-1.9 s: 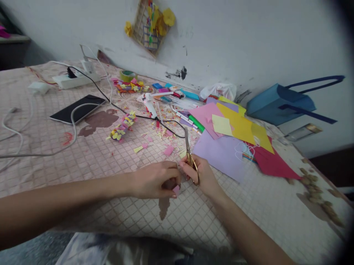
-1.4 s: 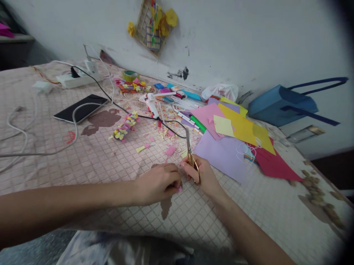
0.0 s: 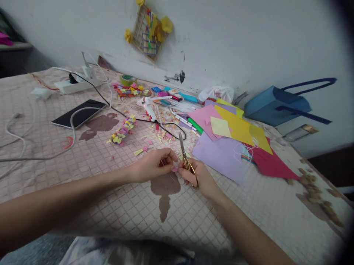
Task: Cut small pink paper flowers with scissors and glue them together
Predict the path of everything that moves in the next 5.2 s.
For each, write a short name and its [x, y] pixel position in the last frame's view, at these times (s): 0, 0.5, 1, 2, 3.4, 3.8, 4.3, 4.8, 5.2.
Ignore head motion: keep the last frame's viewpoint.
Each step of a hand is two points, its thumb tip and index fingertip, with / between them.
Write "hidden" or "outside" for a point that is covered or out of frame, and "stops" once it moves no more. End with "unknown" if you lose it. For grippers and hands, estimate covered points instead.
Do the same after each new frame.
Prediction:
small pink paper piece: [175, 168] [175, 167] [177, 162] [171, 144] [171, 149] [170, 146] stops
left hand: [175, 167]/[177, 163] [176, 164]/[177, 161] [177, 160]/[173, 165] [171, 144]/[168, 148] stops
right hand: [179, 170]/[180, 172] [179, 169]/[179, 172] [181, 162]/[181, 169] [179, 166]/[181, 178] [178, 166]/[181, 178] [178, 166]/[183, 179] [177, 168]/[183, 180] [177, 169]/[184, 180] [179, 166]/[181, 180]

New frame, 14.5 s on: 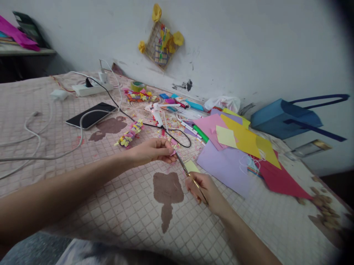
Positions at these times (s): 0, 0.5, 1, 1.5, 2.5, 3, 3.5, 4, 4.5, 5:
gold-handled scissors: [188, 174] [188, 174] [188, 172] [192, 166] [191, 166] [191, 165] [191, 165] [189, 169] [193, 165] [186, 170]
small pink paper piece: [173, 152] [173, 152] [172, 151] [179, 167] [179, 176] [180, 171] [179, 173] [177, 162] [181, 170] [179, 158]
left hand: [176, 152]/[171, 153] [176, 151]/[171, 152] [175, 150]/[171, 152] [180, 164]/[176, 167] [182, 174]/[178, 178] [183, 171]/[178, 173] [183, 173]/[179, 174] [180, 159]/[176, 162] [182, 170]/[179, 172] [179, 156]/[175, 160]
right hand: [184, 178]/[190, 192] [185, 177]/[190, 191] [185, 176]/[190, 189] [181, 173]/[181, 176] [182, 174]/[183, 179] [180, 174]/[182, 177] [182, 173]/[183, 178] [186, 170]/[182, 181] [182, 172]/[182, 174] [183, 171]/[185, 186]

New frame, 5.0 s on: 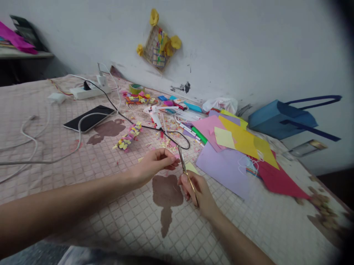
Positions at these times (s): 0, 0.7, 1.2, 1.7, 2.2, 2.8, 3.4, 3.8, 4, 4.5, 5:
gold-handled scissors: [185, 173] [185, 175] [186, 176] [185, 176] [185, 176] [190, 170] [192, 167] [190, 171] stops
small pink paper piece: [178, 160] [174, 154] [174, 153] [174, 153] [174, 153] [174, 158] [179, 175] stops
left hand: [178, 159]/[174, 163] [176, 155]/[173, 159] [176, 154]/[173, 158] [176, 155]/[173, 158] [175, 154]/[172, 157] [175, 156]/[172, 159] [179, 176]/[178, 179] [181, 179]/[178, 181] [181, 179]/[178, 180] stops
right hand: [182, 174]/[184, 188] [181, 177]/[183, 190] [181, 178]/[185, 191] [181, 179]/[184, 190] [182, 178]/[186, 191] [186, 173]/[185, 184] [183, 176]/[181, 177] [182, 179]/[182, 182] stops

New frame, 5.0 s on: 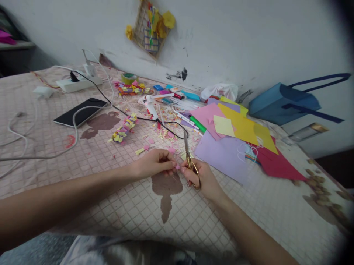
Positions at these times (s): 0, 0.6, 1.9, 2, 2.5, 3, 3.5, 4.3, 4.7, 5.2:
gold-handled scissors: [189, 160] [190, 160] [191, 170] [191, 170] [190, 171] [190, 171] [190, 172] [189, 156] stops
small pink paper piece: [178, 166] [177, 161] [167, 147] [167, 148] [167, 149] [167, 149] [166, 149] [177, 161] [178, 163] [178, 163]
left hand: [180, 165]/[176, 168] [179, 161]/[175, 164] [169, 148]/[165, 149] [169, 148]/[165, 149] [169, 149]/[165, 150] [169, 149]/[165, 149] [168, 148]/[165, 149] [179, 162]/[175, 164] stops
right hand: [181, 169]/[181, 172] [182, 166]/[180, 172] [186, 175]/[196, 184] [186, 175]/[197, 185] [187, 176]/[196, 186] [187, 176]/[196, 186] [187, 176]/[194, 186] [179, 165]/[179, 167] stops

